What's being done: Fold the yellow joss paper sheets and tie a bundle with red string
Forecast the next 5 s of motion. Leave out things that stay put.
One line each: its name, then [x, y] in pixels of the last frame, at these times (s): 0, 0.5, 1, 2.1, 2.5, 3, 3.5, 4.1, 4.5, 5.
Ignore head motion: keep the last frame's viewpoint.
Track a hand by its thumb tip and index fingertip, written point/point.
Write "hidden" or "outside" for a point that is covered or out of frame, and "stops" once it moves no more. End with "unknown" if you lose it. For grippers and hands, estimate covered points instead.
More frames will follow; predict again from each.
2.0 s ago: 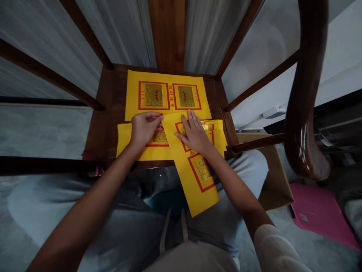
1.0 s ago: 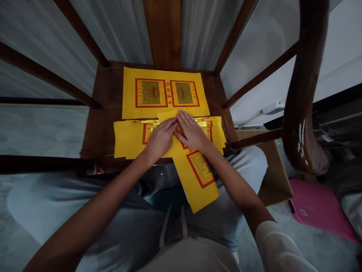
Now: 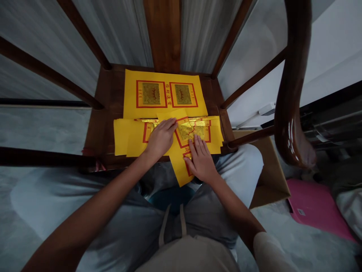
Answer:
yellow joss paper sheet: [186, 150] [186, 149] [177, 141] [174, 140] [174, 139] [174, 139] [173, 138] [171, 140] stops
left hand: [172, 131]/[180, 125] [168, 129]/[176, 113] [170, 124]/[171, 126] [164, 127]/[163, 129] [162, 126]/[163, 126] [179, 140]/[182, 128] [179, 143]/[187, 135] [181, 138]/[187, 136] [181, 135]/[188, 129] [179, 135]/[186, 133]
right hand: [184, 156]/[188, 138] [191, 145]/[193, 133] [186, 137]/[196, 140] [212, 121]/[207, 120] [209, 123]/[204, 117] [190, 135]/[189, 121] [194, 135]/[189, 121] [178, 116]/[177, 107] [180, 115]/[177, 111] [182, 109]/[181, 112]

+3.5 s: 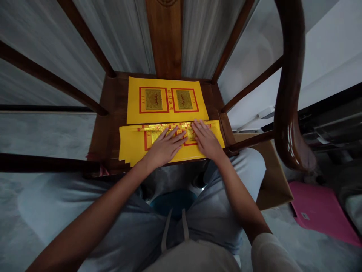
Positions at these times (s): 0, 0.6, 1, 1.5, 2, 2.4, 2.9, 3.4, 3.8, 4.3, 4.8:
yellow joss paper sheet: [176, 143] [153, 154] stops
yellow joss paper sheet: [167, 100] [167, 100] [167, 100] [167, 100] [187, 91] [188, 118] [188, 116] [185, 129] [183, 125] [184, 124] [185, 127]
left hand: [181, 147]/[189, 139] [183, 142]/[188, 140] [183, 140]/[190, 134] [181, 139]/[188, 137] [173, 128]/[178, 127] [164, 118]/[165, 113] [167, 118]/[168, 121] [168, 130]/[163, 123] [163, 124]/[160, 122] [163, 124]/[161, 122] [166, 127]/[162, 122]
right hand: [196, 139]/[191, 125] [180, 121]/[179, 112] [182, 120]/[179, 116] [184, 114]/[183, 117] [215, 98]/[212, 106] [214, 124]/[212, 129] [211, 127]/[210, 133] [208, 130]/[213, 130] [221, 135]/[212, 131] [213, 143]/[208, 134] [208, 144]/[212, 132]

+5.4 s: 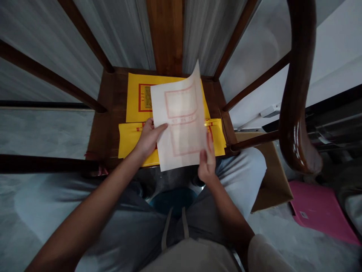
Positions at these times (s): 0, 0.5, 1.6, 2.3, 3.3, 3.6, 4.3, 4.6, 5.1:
yellow joss paper sheet: [182, 121] [187, 127] [186, 127] [193, 121] [178, 133] [183, 134] [190, 146] stops
left hand: [169, 124]/[162, 121] [167, 129]/[159, 113] [172, 130]/[163, 115] [167, 125]/[167, 118] [172, 124]/[169, 120] [176, 128]/[166, 114] [162, 115]/[157, 109] [161, 116]/[157, 110] [159, 117]/[156, 112]
right hand: [197, 151]/[197, 134] [219, 142]/[220, 135] [206, 146]/[211, 135] [220, 145]/[226, 138] [178, 187]/[168, 168] [192, 120]/[199, 110] [182, 123]/[181, 114] [181, 125]/[181, 115] [178, 126]/[183, 108]

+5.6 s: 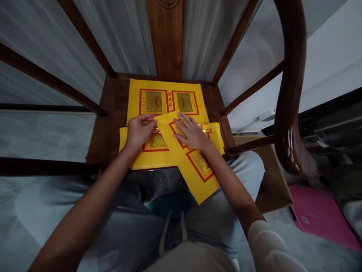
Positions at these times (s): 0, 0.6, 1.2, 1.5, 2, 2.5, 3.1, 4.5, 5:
yellow joss paper sheet: [188, 152] [188, 152] [186, 153] [185, 151] [184, 149] [178, 144] stops
left hand: [157, 121]/[157, 117] [157, 121]/[159, 116] [170, 139]/[179, 124] [170, 140]/[180, 126] [179, 139]/[191, 130] [168, 129]/[168, 130] [167, 134]/[168, 131] [180, 157]/[182, 157] [175, 160]/[177, 160]
right hand: [173, 136]/[172, 119] [172, 133]/[173, 118] [178, 135]/[177, 119] [190, 152]/[192, 135] [201, 150]/[198, 146] [191, 133]/[192, 135] [208, 132]/[205, 133] [195, 158]/[189, 155] [197, 157]/[189, 155]

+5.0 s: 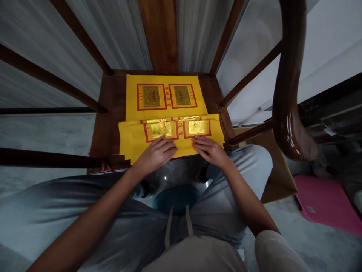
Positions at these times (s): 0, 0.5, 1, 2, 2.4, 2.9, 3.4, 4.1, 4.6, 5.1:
left hand: [174, 153]/[177, 153] [170, 153]/[171, 155] [185, 142]/[189, 139] [181, 141]/[178, 123] [173, 142]/[166, 123] [173, 142]/[166, 124] [174, 142]/[157, 123] [181, 135]/[182, 121] [183, 140]/[187, 131] [183, 140]/[187, 131]
right hand: [196, 149]/[189, 147] [196, 150]/[189, 148] [195, 148]/[190, 147] [212, 119]/[207, 117] [217, 120]/[215, 119] [190, 136]/[186, 125] [201, 133]/[202, 120] [196, 111]/[193, 104] [186, 118]/[186, 107] [189, 115]/[185, 112]

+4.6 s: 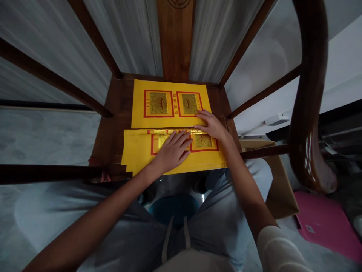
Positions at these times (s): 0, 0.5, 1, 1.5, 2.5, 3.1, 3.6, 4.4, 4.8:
yellow joss paper sheet: [173, 104] [173, 104] [173, 104] [196, 90] [197, 133] [200, 130] [200, 132] [187, 135] [192, 142]
left hand: [190, 151]/[194, 142] [189, 151]/[194, 141] [190, 151]/[193, 141] [185, 143]/[189, 134] [171, 142]/[166, 145] [175, 135]/[168, 128] [181, 138]/[176, 125] [181, 134]/[176, 129] [187, 140]/[179, 126]
right hand: [193, 127]/[194, 116] [197, 125]/[193, 121] [199, 123]/[197, 125] [223, 109]/[221, 109] [224, 147]/[225, 137] [245, 151]/[227, 143] [215, 155]/[216, 146] [185, 189]/[186, 154] [203, 123]/[200, 119]

